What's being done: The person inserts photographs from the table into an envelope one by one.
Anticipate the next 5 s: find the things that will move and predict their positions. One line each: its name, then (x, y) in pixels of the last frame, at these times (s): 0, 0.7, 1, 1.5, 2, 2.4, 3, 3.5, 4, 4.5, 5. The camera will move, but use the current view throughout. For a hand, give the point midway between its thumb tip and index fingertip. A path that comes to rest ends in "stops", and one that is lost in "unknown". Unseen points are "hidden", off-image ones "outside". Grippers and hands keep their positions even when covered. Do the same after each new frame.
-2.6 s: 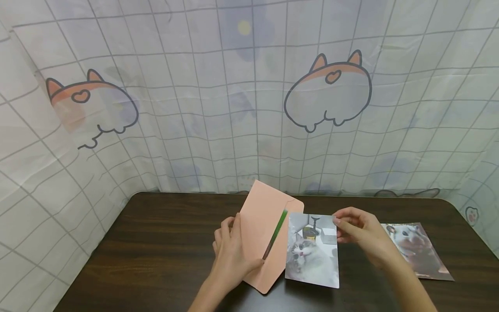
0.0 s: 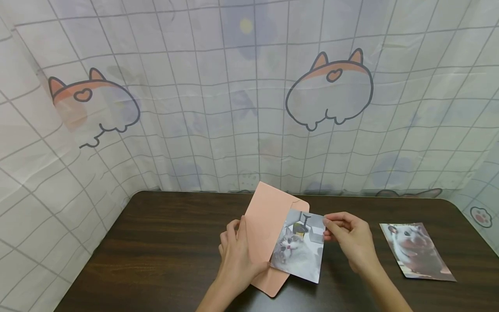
pink envelope: (267, 234) (268, 234) (268, 234) (269, 234) (270, 235) (272, 236) (275, 237) (276, 237) (279, 239) (281, 240) (285, 242)
left hand: (255, 236) (257, 237) (257, 237) (257, 237) (259, 237) (260, 236) (260, 237) (261, 238) (262, 238) (263, 239) (267, 240)

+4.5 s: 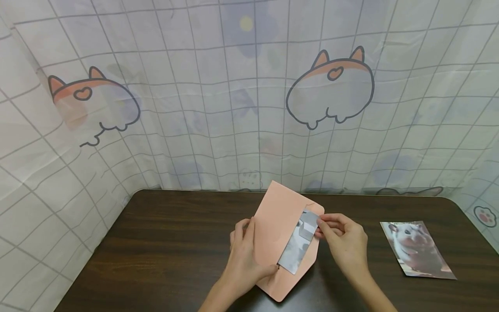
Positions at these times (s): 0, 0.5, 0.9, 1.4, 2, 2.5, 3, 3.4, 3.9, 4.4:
pink envelope: (281, 238) (286, 241) (289, 242) (290, 243) (291, 243) (290, 240) (289, 239) (287, 240) stops
gray cat photograph: (298, 241) (298, 244) (300, 246) (300, 247) (300, 248) (299, 245) (298, 245) (296, 246) (291, 249) (291, 249)
right hand: (315, 216) (313, 217) (312, 218) (310, 218) (310, 218) (310, 217) (309, 218) (309, 218) (313, 219) (326, 215)

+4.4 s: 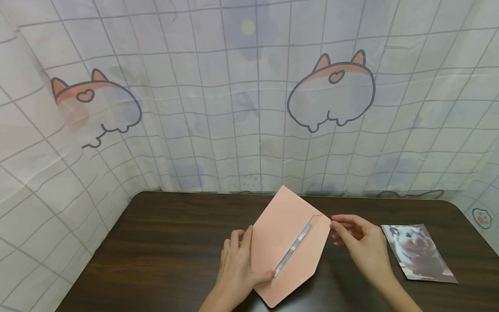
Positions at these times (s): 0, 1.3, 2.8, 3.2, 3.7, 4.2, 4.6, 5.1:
right hand: (327, 217) (375, 212) (412, 213) (417, 217) (416, 218) stops

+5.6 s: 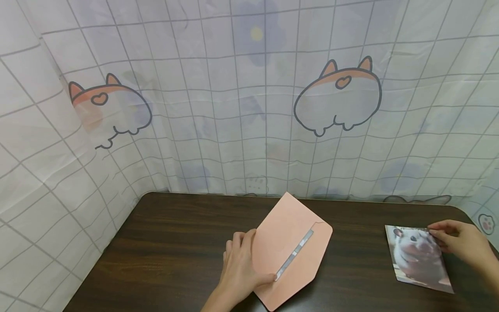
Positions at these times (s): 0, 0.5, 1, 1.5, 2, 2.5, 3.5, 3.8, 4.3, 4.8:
pink envelope: (287, 250) (285, 249) (284, 249) (284, 249) (283, 248) stops
hamster photograph: (418, 257) (411, 257) (403, 256) (397, 255) (391, 255) (386, 255) (367, 256) (359, 256) (347, 257) (338, 260)
right hand: (423, 226) (419, 226) (413, 225) (409, 225) (405, 225) (401, 225) (383, 227) (377, 227) (365, 226) (354, 227)

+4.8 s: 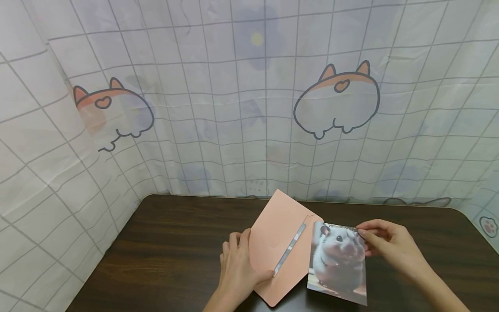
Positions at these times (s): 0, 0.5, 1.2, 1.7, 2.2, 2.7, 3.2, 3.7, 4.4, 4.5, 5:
pink envelope: (281, 247) (279, 246) (281, 247) (281, 247) (280, 245) (280, 245) (280, 244) (276, 240) stops
hamster photograph: (338, 261) (332, 263) (325, 264) (318, 263) (314, 261) (311, 257) (313, 255) (311, 248) (309, 248) (309, 247) (305, 247)
right hand: (353, 228) (345, 229) (340, 231) (336, 231) (333, 230) (333, 227) (335, 224) (330, 228) (327, 233) (327, 233) (322, 233)

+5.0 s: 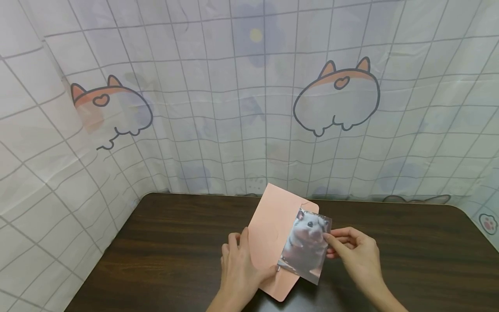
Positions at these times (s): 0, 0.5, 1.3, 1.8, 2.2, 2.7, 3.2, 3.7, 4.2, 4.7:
pink envelope: (274, 237) (274, 237) (274, 238) (275, 238) (276, 238) (284, 241) (285, 242) (286, 242) (287, 243) (286, 247)
left hand: (262, 244) (261, 243) (260, 243) (261, 244) (261, 243) (265, 244) (266, 245) (267, 245) (269, 246) (270, 249)
right hand: (322, 231) (320, 231) (312, 230) (309, 230) (309, 230) (307, 229) (305, 229) stops

